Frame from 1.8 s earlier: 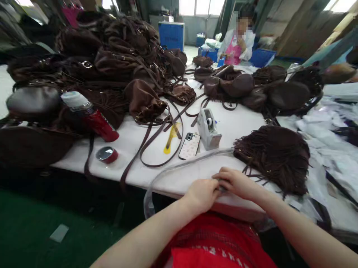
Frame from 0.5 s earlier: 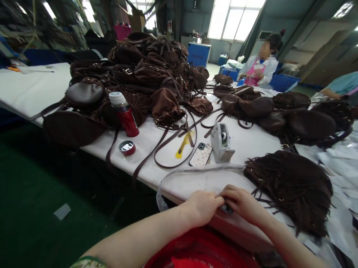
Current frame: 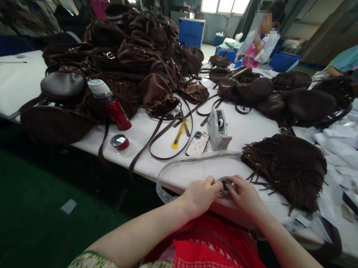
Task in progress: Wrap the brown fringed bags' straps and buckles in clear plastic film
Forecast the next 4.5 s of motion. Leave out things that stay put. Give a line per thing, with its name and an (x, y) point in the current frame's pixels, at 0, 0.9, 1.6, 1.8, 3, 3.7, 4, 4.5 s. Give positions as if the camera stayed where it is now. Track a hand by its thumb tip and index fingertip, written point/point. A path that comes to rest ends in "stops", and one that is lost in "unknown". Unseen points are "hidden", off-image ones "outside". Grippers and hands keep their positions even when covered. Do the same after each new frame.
long bag strap sleeved in clear film: (176, 164) (180, 166) (180, 167) (181, 164) (208, 173) (217, 175) (219, 179) (225, 178)
left hand: (218, 194)/(218, 189) (222, 196)/(223, 192) (220, 197)/(220, 194) (212, 196)/(217, 189) (222, 196)/(224, 192) (222, 192)/(223, 190) (215, 191)/(219, 185) (225, 194)/(225, 195)
right hand: (228, 185)/(223, 181) (228, 183)/(223, 180) (227, 184)/(224, 182) (225, 183)/(217, 181) (226, 182)/(221, 176) (227, 182)/(224, 176) (227, 180)/(221, 176) (228, 180)/(226, 172)

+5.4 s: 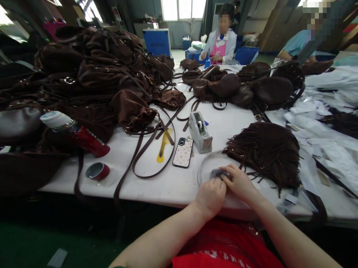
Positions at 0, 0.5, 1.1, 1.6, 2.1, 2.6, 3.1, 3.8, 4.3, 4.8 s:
long bag strap sleeved in clear film: (218, 173) (220, 169) (236, 166) (237, 162) (243, 179) (240, 175) (231, 171) (233, 169) (233, 154) (231, 157)
brown cardboard strip: hidden hidden hidden hidden (325, 165) (325, 165) (325, 165) (328, 167) (263, 174) (241, 169)
left hand: (224, 188)/(222, 187) (227, 182)/(224, 182) (234, 178)/(228, 170) (239, 173)/(230, 168) (236, 181)/(236, 175) (231, 180)/(233, 182) (217, 174)/(229, 177) (224, 175)/(231, 177) (233, 155)/(230, 163) (233, 159)/(230, 157)
right hand: (223, 176)/(218, 171) (227, 173)/(224, 166) (240, 165)/(232, 163) (237, 162)/(236, 157) (243, 173)/(234, 171) (242, 168)/(235, 164) (328, 176)/(326, 179) (318, 182)/(318, 184) (275, 186)/(270, 188) (246, 172)/(242, 173)

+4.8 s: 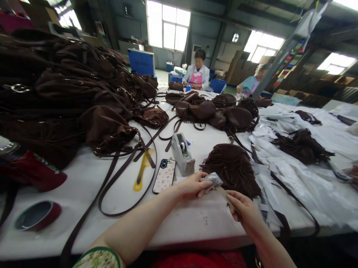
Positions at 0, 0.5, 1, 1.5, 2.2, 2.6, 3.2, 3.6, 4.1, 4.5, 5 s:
long bag strap sleeved in clear film: (213, 180) (214, 182) (215, 186) (214, 190) (213, 192) (218, 189) (214, 193) (213, 194) (213, 192) (218, 195) (218, 189)
brown cardboard strip: (223, 194) (212, 183) (210, 182) (214, 184) hidden hidden hidden hidden hidden hidden hidden
piece of clear tape: hidden hidden hidden hidden hidden hidden hidden (190, 156) (191, 163) (206, 164) (217, 189)
left hand: (215, 184)/(212, 180) (214, 185)/(208, 183) (217, 188)/(211, 191) (219, 198)/(211, 194) (219, 197)/(214, 200) (219, 190)/(215, 195) (218, 198)/(217, 199) (219, 198)/(218, 198) (219, 197)/(218, 198) (220, 196)/(218, 199) (219, 190)/(216, 193)
right hand: (227, 196)/(223, 196) (214, 189)/(215, 193) (220, 213)/(216, 200) (217, 189)/(218, 191) (224, 197)/(215, 193) (226, 186)/(216, 180) (187, 159)/(188, 160) (192, 157)/(193, 160) (192, 165)/(196, 169) (204, 166)/(207, 169) (218, 193)/(219, 201)

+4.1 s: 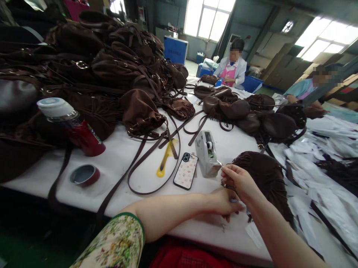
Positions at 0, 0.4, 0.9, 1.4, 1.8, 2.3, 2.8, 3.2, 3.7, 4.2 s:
long bag strap sleeved in clear film: (238, 202) (243, 206) (244, 201) (242, 203) (243, 200) (247, 209) (245, 209) (247, 209) (242, 197) (229, 187)
piece of clear tape: (220, 165) (237, 170) (245, 201) (242, 200) hidden hidden hidden hidden hidden hidden
left hand: (245, 210)/(242, 210) (246, 208)/(242, 211) (247, 203)/(241, 204) (246, 200)/(241, 203) (241, 197)/(239, 207) (247, 213)/(243, 215) (246, 214)/(242, 214) (247, 214)/(242, 214) (241, 198)/(239, 204) (229, 194)/(231, 192)
right hand: (222, 167)/(224, 172) (235, 172)/(236, 175) (247, 206)/(244, 213) (243, 207)/(241, 214) (240, 206)/(235, 213) (222, 165)/(216, 160) (220, 163)/(218, 166) (220, 160)/(217, 163) (280, 179)/(275, 176) (330, 253)/(325, 249)

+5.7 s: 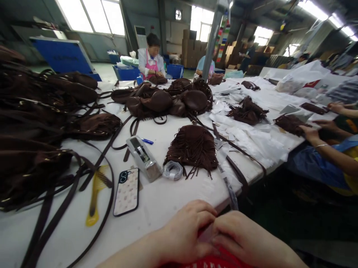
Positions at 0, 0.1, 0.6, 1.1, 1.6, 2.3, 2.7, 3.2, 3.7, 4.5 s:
short bag strap with gold buckle: (230, 194) (230, 194) (232, 200) (226, 211) (224, 215) (225, 206) (224, 206) (221, 204) (206, 200) (204, 201)
small clear plastic film sleeve: (208, 234) (210, 239) (202, 230) (200, 235) (188, 217) (184, 225) (193, 231) (210, 217) (216, 228) (213, 227)
left hand: (218, 251)/(221, 229) (217, 246)/(218, 251) (200, 227)/(195, 234) (200, 220)/(194, 229) (191, 205)/(189, 210) (182, 209)/(184, 202) (190, 212)/(195, 213) (223, 185)/(220, 181) (215, 176)/(221, 185) (215, 177)/(220, 185)
right hand: (215, 238)/(220, 247) (213, 237)/(216, 246) (237, 204)/(238, 203) (221, 207)/(223, 211) (219, 212)/(221, 215) (228, 198)/(230, 201) (226, 181)/(221, 175) (221, 181)/(224, 181) (219, 177)/(217, 172) (219, 177)/(215, 174)

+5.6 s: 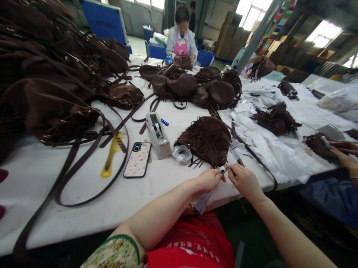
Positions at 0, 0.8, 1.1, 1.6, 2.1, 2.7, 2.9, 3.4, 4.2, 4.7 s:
short bag strap with gold buckle: (204, 197) (205, 197) (205, 200) (205, 199) (205, 198) (207, 207) (211, 206) (218, 207) stops
small clear plastic film sleeve: (206, 210) (200, 206) (200, 208) (200, 206) (199, 206) (192, 221) (189, 227) (182, 242) (196, 237) (208, 234)
left hand: (223, 175)/(225, 182) (222, 172)/(224, 179) (222, 176)/(224, 182) (225, 176)/(225, 185) (224, 175)/(223, 182) (185, 246)/(185, 259) (198, 242)/(194, 253) (208, 218)/(210, 231) (212, 219)/(215, 229) (209, 220)/(215, 230)
right hand: (228, 171)/(225, 171) (226, 169)/(222, 167) (240, 160)/(238, 159) (265, 213)/(257, 208) (226, 201)/(223, 199) (213, 210)/(205, 206) (218, 206)/(213, 206) (232, 206)/(224, 201) (248, 213)/(247, 211) (219, 214)/(215, 211)

